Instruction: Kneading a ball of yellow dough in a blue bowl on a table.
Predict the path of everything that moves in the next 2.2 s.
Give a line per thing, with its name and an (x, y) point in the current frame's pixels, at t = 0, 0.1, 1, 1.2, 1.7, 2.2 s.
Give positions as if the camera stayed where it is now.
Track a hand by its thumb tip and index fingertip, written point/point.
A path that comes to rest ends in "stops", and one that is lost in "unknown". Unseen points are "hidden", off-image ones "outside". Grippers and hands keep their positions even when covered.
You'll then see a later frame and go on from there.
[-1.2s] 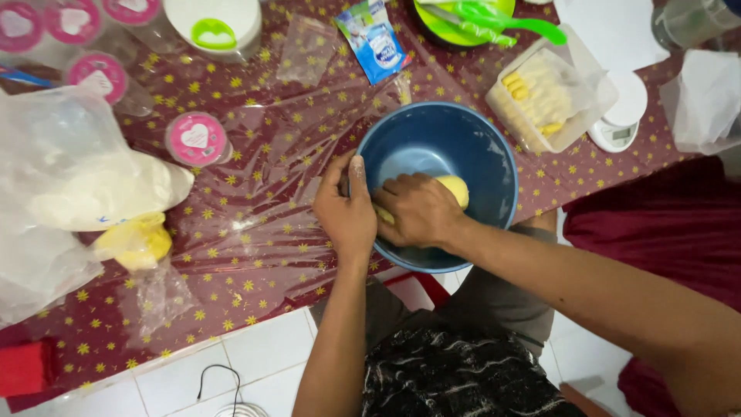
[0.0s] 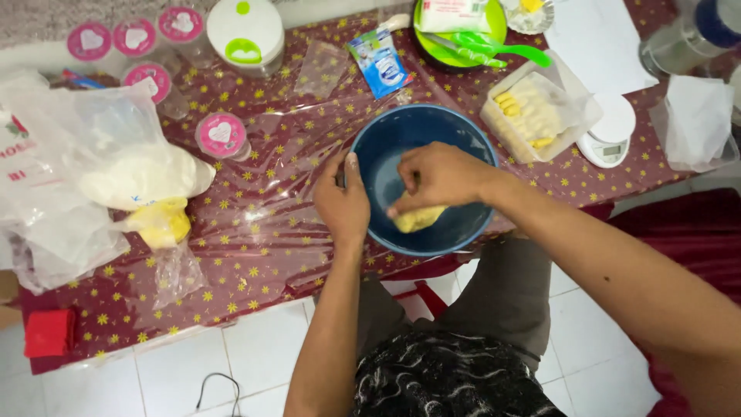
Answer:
ball of yellow dough: (420, 212) (425, 220) (409, 181) (409, 187) (400, 192) (400, 210)
right hand: (392, 209)/(416, 191) (404, 214)/(418, 190) (363, 173)/(380, 172) (363, 156)/(369, 152) (398, 182)/(408, 158) (374, 183)/(387, 169)

